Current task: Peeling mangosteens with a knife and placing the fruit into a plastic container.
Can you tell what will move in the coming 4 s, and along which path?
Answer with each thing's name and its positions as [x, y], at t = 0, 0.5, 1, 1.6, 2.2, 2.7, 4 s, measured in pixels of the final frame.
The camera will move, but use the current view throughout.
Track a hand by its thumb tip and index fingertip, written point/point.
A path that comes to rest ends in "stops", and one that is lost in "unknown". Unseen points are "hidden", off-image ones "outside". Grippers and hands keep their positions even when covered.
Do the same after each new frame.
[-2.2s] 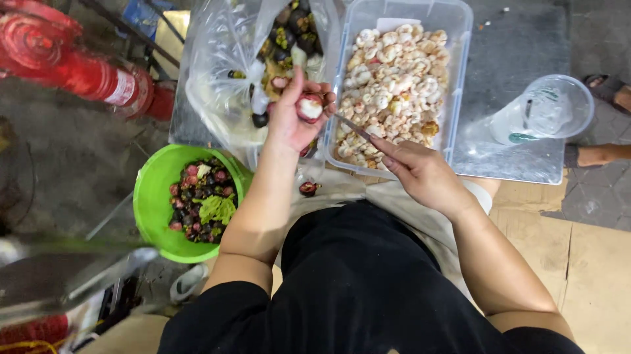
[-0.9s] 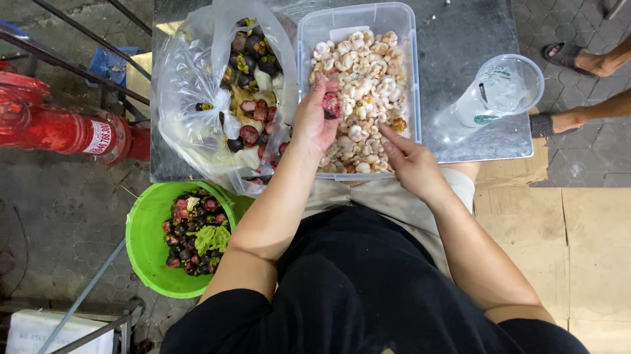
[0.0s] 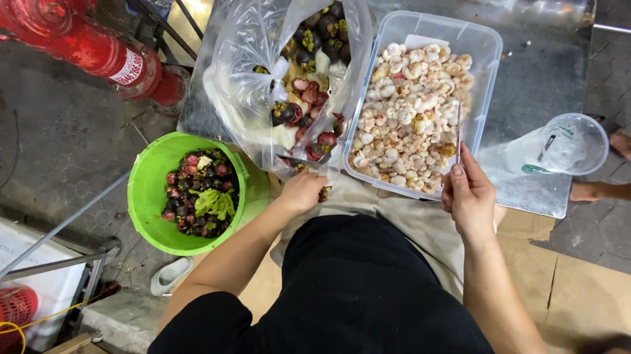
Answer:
yellow-handled knife: [458, 140] [458, 142] [460, 145] [474, 148] [347, 111] [352, 118] [331, 119]
mangosteen rind piece: [322, 193] [320, 186] [296, 135] hidden hidden hidden hidden
mangosteen: hidden hidden hidden hidden [337, 97] [346, 108] [296, 88]
left hand: [321, 191]/[324, 182] [323, 197]/[326, 183] [297, 145]/[299, 131] [319, 65]/[297, 49] [326, 112]/[340, 76] [371, 139]/[366, 92] [306, 107]/[296, 68]
right hand: [455, 167]/[461, 143] [455, 167]/[456, 145] [458, 165]/[454, 145] [467, 170]/[465, 150] [366, 133]/[360, 95] [376, 145]/[364, 113] [351, 147]/[338, 122]

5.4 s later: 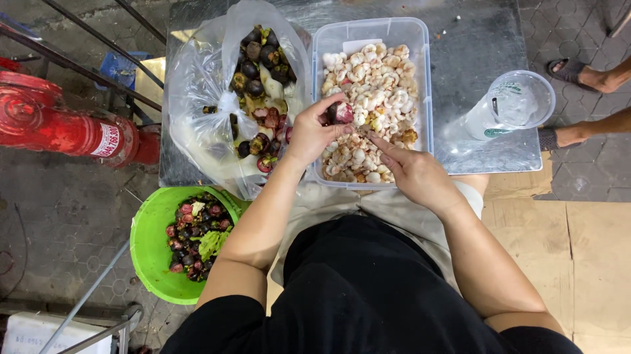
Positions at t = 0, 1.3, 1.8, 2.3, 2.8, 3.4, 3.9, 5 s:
yellow-handled knife: [367, 135] [372, 136] [373, 132] [376, 132] [377, 135] [418, 121] [425, 115] [355, 129]
mangosteen: [338, 113] [340, 114] [345, 114] [345, 114] [339, 122] [263, 139] hidden hidden
left hand: [352, 129]/[344, 95] [358, 129]/[349, 98] [361, 131]/[352, 101] [362, 131]/[351, 101] [356, 139]/[348, 106] [284, 144]/[264, 124] [260, 98]/[259, 86] [362, 138]/[363, 104]
right hand: [382, 158]/[371, 136] [387, 159]/[380, 137] [385, 158]/[379, 138] [385, 157]/[380, 137] [387, 160]/[382, 135] [413, 147]/[425, 118] [423, 144]/[437, 118] [374, 151]/[364, 118]

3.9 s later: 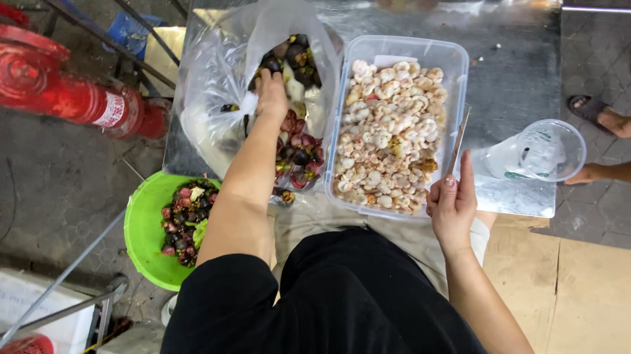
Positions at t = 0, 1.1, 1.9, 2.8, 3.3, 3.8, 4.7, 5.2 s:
yellow-handled knife: [457, 148] [389, 159] [287, 123] [342, 148] [406, 141] [410, 147] [422, 142] [427, 155]
mangosteen: hidden [385, 149] [273, 145] [310, 117] [362, 112] [370, 118] [363, 113] [302, 95]
left hand: [280, 88]/[281, 76] [396, 171]/[402, 133] [274, 150]/[273, 123] [324, 137]/[317, 100] [370, 128]/[371, 98] [377, 139]/[384, 106] [377, 134]/[381, 99] [302, 109]/[295, 85]
right hand: [449, 177]/[468, 152] [405, 185]/[400, 148] [308, 149]/[293, 121] [361, 173]/[348, 147] [408, 171]/[410, 144] [416, 172]/[417, 149] [424, 178]/[429, 152] [420, 180]/[450, 147]

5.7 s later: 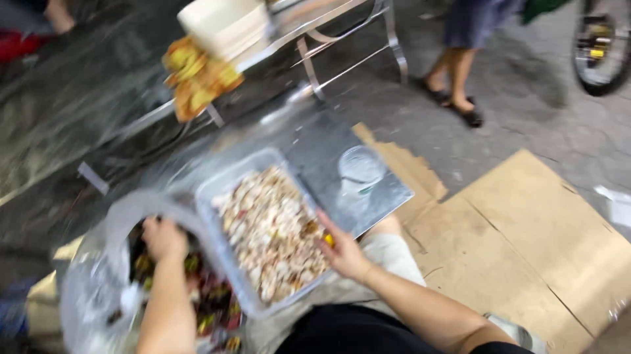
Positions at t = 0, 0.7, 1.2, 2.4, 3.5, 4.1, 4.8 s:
yellow-handled knife: [321, 232] [314, 230] [252, 225] [165, 275] [163, 268] [176, 287] [237, 244]
mangosteen: hidden [177, 249] [196, 239] [168, 295] [160, 296] [134, 307] [212, 237]
left hand: [177, 227]/[170, 215] [193, 249]/[176, 240] [203, 254]/[186, 225] [183, 285]/[149, 292] [157, 304]/[153, 286] [145, 319]/[123, 294] [232, 242]/[208, 224]
right hand: [318, 242]/[320, 212] [309, 243]/[313, 209] [274, 243]/[261, 208] [197, 283]/[179, 273] [183, 282]/[169, 266] [192, 287]/[162, 276] [264, 258]/[244, 245]

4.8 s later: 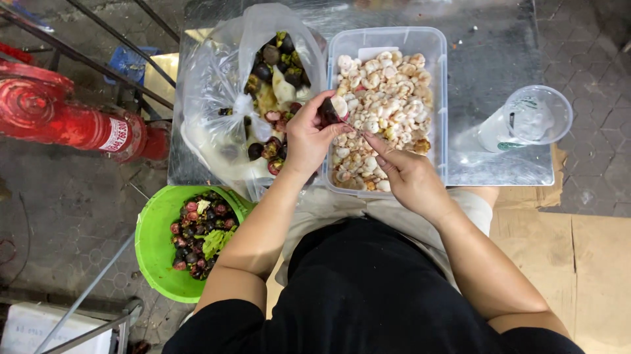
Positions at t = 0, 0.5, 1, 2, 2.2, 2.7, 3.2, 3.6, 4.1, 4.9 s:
yellow-handled knife: [359, 132] [406, 130] [420, 141] [392, 137] [315, 120] [285, 131] [256, 113] [272, 109] [290, 141] [274, 137]
mangosteen: [333, 109] [355, 109] [267, 139] hidden hidden hidden hidden hidden hidden hidden
mangosteen: hidden hidden hidden [280, 88] [285, 112] [278, 131] [258, 136] [248, 147] [244, 132] [251, 125]
left hand: [347, 126]/[337, 94] [366, 124]/[357, 93] [279, 145]/[260, 123] [271, 90]/[270, 75] [286, 122]/[282, 96] [301, 138]/[284, 112] [271, 130]/[252, 122] [238, 147]/[246, 125] [261, 143]/[246, 112] [268, 128]/[246, 110]
right hand: [376, 161]/[366, 136] [410, 155]/[410, 128] [415, 155]/[430, 126] [402, 147]/[403, 116] [336, 142]/[328, 108] [308, 151]/[294, 125] [280, 144]/[273, 124] [286, 128]/[275, 108] [318, 162]/[301, 140] [294, 157]/[278, 137]

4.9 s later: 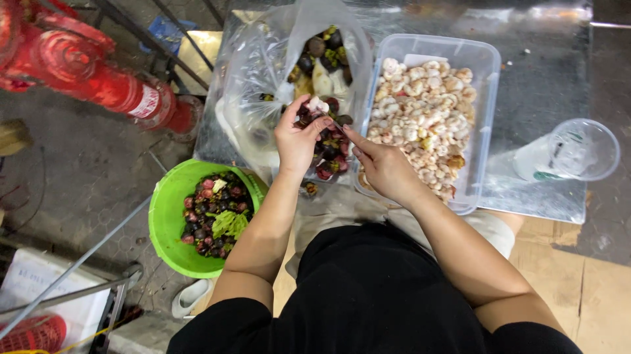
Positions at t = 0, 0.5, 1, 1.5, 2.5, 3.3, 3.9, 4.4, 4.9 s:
yellow-handled knife: [341, 129] [452, 136] [449, 142] [462, 152] [477, 151] [412, 136] [373, 105] [424, 143] [498, 149]
mangosteen: [314, 111] [414, 113] [421, 115] [430, 114] [433, 117] hidden hidden hidden hidden
brownish mangosteen: [315, 46] [315, 46] [315, 46] [315, 46] [315, 46] [324, 80] [332, 113] [395, 127] [476, 140]
left hand: [330, 118]/[312, 95] [425, 127]/[424, 97] [436, 138]/[441, 102] [435, 136]/[441, 98] [441, 138]/[449, 101] [367, 75]/[365, 49] [331, 121]/[329, 95] [415, 153]/[424, 113] [507, 173]/[521, 136]
right hand: [356, 154]/[346, 130] [449, 165]/[454, 141] [459, 176]/[456, 151] [470, 180]/[471, 155] [478, 179]/[482, 155] [414, 176]/[418, 144] [382, 134]/[378, 109] [433, 175]/[435, 140] [502, 187]/[517, 150]

